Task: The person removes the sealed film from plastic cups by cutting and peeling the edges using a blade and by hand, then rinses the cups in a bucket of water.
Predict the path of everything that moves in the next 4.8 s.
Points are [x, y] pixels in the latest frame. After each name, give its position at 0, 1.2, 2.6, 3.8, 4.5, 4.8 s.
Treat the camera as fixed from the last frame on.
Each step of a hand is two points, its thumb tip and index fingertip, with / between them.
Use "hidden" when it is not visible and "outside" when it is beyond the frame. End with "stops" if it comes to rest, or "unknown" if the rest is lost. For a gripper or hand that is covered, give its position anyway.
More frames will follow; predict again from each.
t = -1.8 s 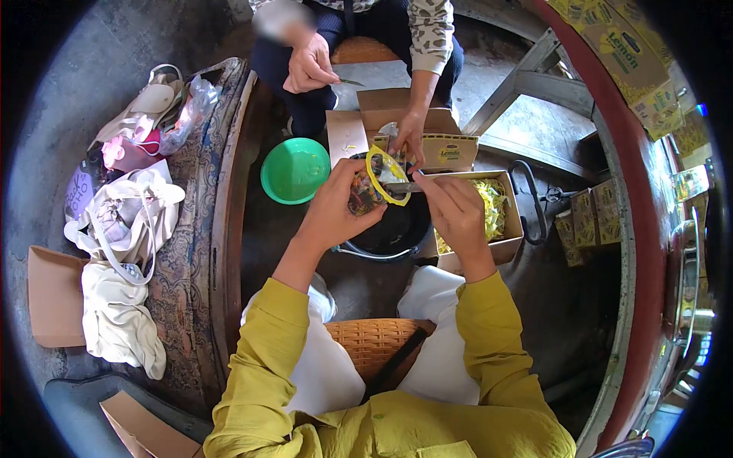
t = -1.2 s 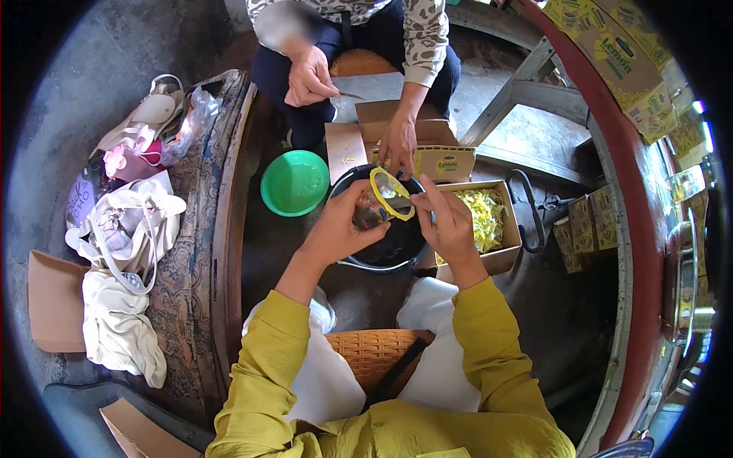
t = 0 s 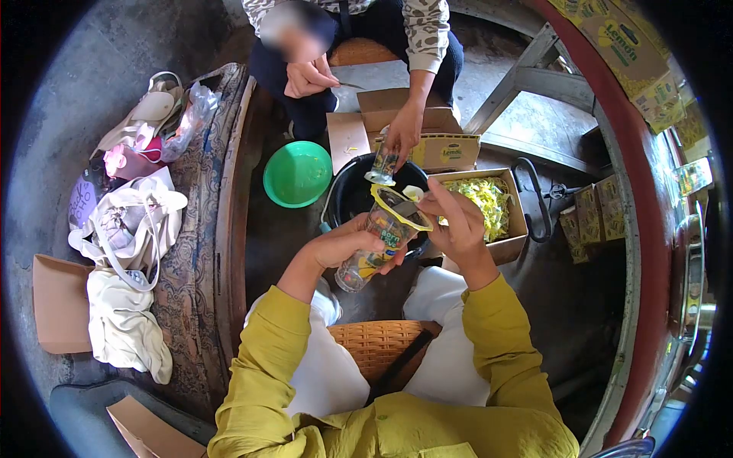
clear printed plastic cup with yellow rim: [381, 236] [318, 201] [355, 182] [318, 168] [325, 168] [332, 170]
flat metal blade: [409, 207] [488, 155] [372, 175] hidden hidden hidden
left hand: [383, 247]/[412, 233] [284, 182]/[346, 180] [363, 205]/[346, 171] [333, 184]/[307, 159] [340, 185]/[314, 160] [348, 186]/[323, 162]
right hand: [428, 206]/[429, 180] [487, 172]/[494, 160] [394, 147]/[385, 124] [365, 216]/[368, 215] [434, 183]/[436, 183] [480, 206]/[490, 197]

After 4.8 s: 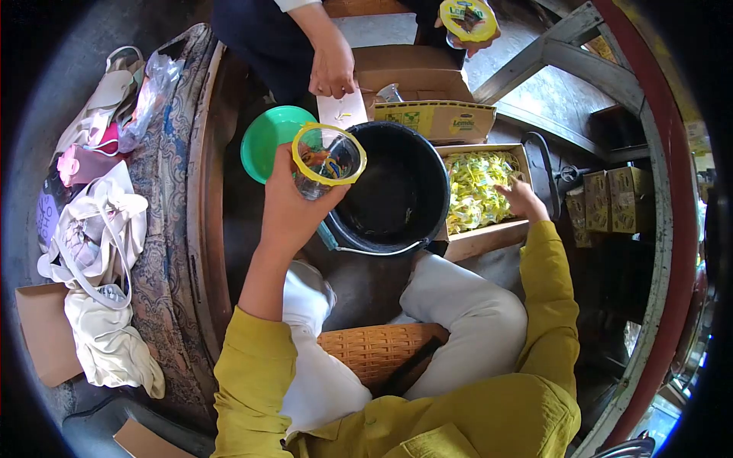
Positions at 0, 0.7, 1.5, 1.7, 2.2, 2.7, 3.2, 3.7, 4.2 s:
clear printed plastic cup with yellow rim: [325, 160] [323, 161] [305, 163] [303, 162] [304, 158] [307, 160] stops
left hand: [348, 183]/[311, 149] [341, 187]/[309, 145] [326, 185]/[294, 149] [326, 184]/[294, 150] [326, 180]/[295, 145] stops
right hand: [495, 189]/[505, 179] [490, 183]/[495, 186] [368, 175]/[367, 174] [368, 179]/[369, 180] [370, 173]/[372, 174] [371, 170]/[373, 172] [374, 172]/[375, 174] stops

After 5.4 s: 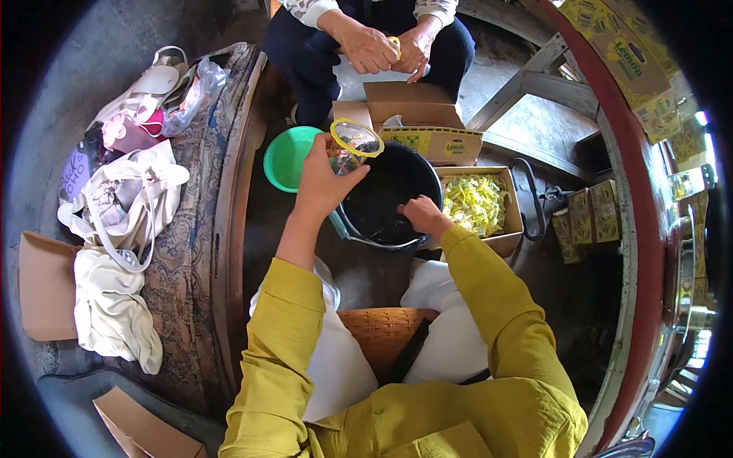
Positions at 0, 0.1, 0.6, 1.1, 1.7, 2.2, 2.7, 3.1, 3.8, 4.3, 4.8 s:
clear printed plastic cup with yellow rim: [352, 147] [353, 147] [362, 149] [381, 175] [396, 177] [388, 171] [386, 166] [390, 167] [395, 175] [390, 170] [397, 178]
flat metal blade: hidden hidden hidden [425, 172] [430, 151] [422, 154] [420, 155] [420, 155] [427, 157] stops
left hand: [366, 170]/[338, 141] [366, 169]/[339, 140] [375, 174]/[353, 132] [399, 190]/[374, 160] [408, 197]/[394, 161] [402, 192]/[381, 152] [405, 189]/[381, 152] [404, 190]/[386, 154] [406, 198]/[393, 160] [403, 190]/[388, 152] [406, 202]/[395, 160]
right hand: [411, 214]/[401, 208] [410, 223]/[399, 218] [408, 229]/[397, 224] [436, 189]/[433, 176] [427, 173]/[434, 166] [426, 169]/[430, 158] [424, 171]/[427, 162] [426, 174]/[427, 165] [429, 173]/[431, 161] stops

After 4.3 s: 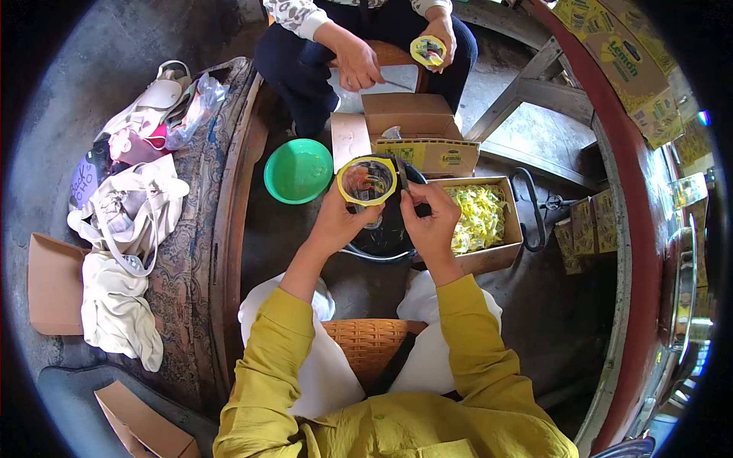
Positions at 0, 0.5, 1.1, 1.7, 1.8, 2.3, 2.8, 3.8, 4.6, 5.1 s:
clear printed plastic cup with yellow rim: [368, 188] [375, 195] [378, 203] [383, 204] [383, 203] [380, 197] stops
left hand: [380, 207]/[366, 170] [384, 218]/[373, 178] [388, 226]/[380, 184] [389, 210]/[385, 180] [392, 208]/[383, 178] [394, 207]/[384, 176] [393, 214]/[381, 178] [388, 218]/[380, 176] [391, 222]/[382, 181] [392, 225]/[386, 182]

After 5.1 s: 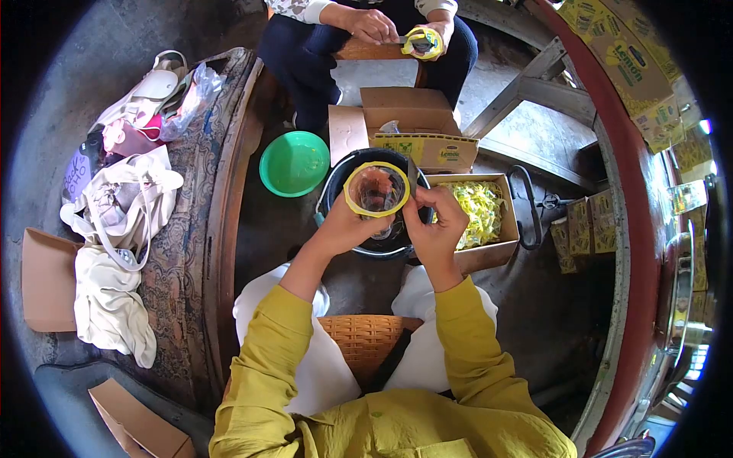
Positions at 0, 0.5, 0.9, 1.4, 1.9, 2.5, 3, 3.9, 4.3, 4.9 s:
left hand: [392, 221]/[387, 177] [391, 225]/[385, 177] [398, 223]/[378, 167] [397, 215]/[375, 167] [403, 221]/[382, 171] [398, 223]/[385, 169] [397, 219]/[384, 171] [397, 217]/[383, 169] [397, 227]/[392, 178] [401, 211]/[383, 175]

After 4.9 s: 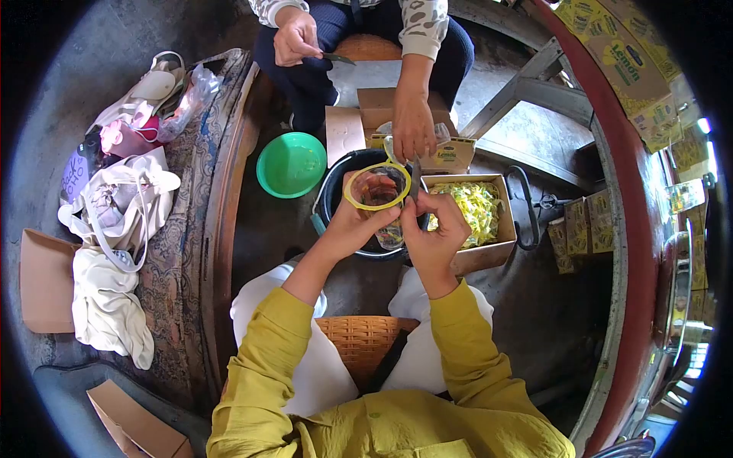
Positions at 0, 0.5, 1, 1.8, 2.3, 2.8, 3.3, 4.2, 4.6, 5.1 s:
left hand: [397, 212]/[379, 175] [395, 213]/[373, 175] [394, 220]/[377, 177] [394, 213]/[380, 172] [390, 213]/[378, 173] [392, 219]/[383, 177] [393, 227]/[391, 186] [394, 232]/[388, 185] [398, 222]/[383, 177] [399, 214]/[377, 169]

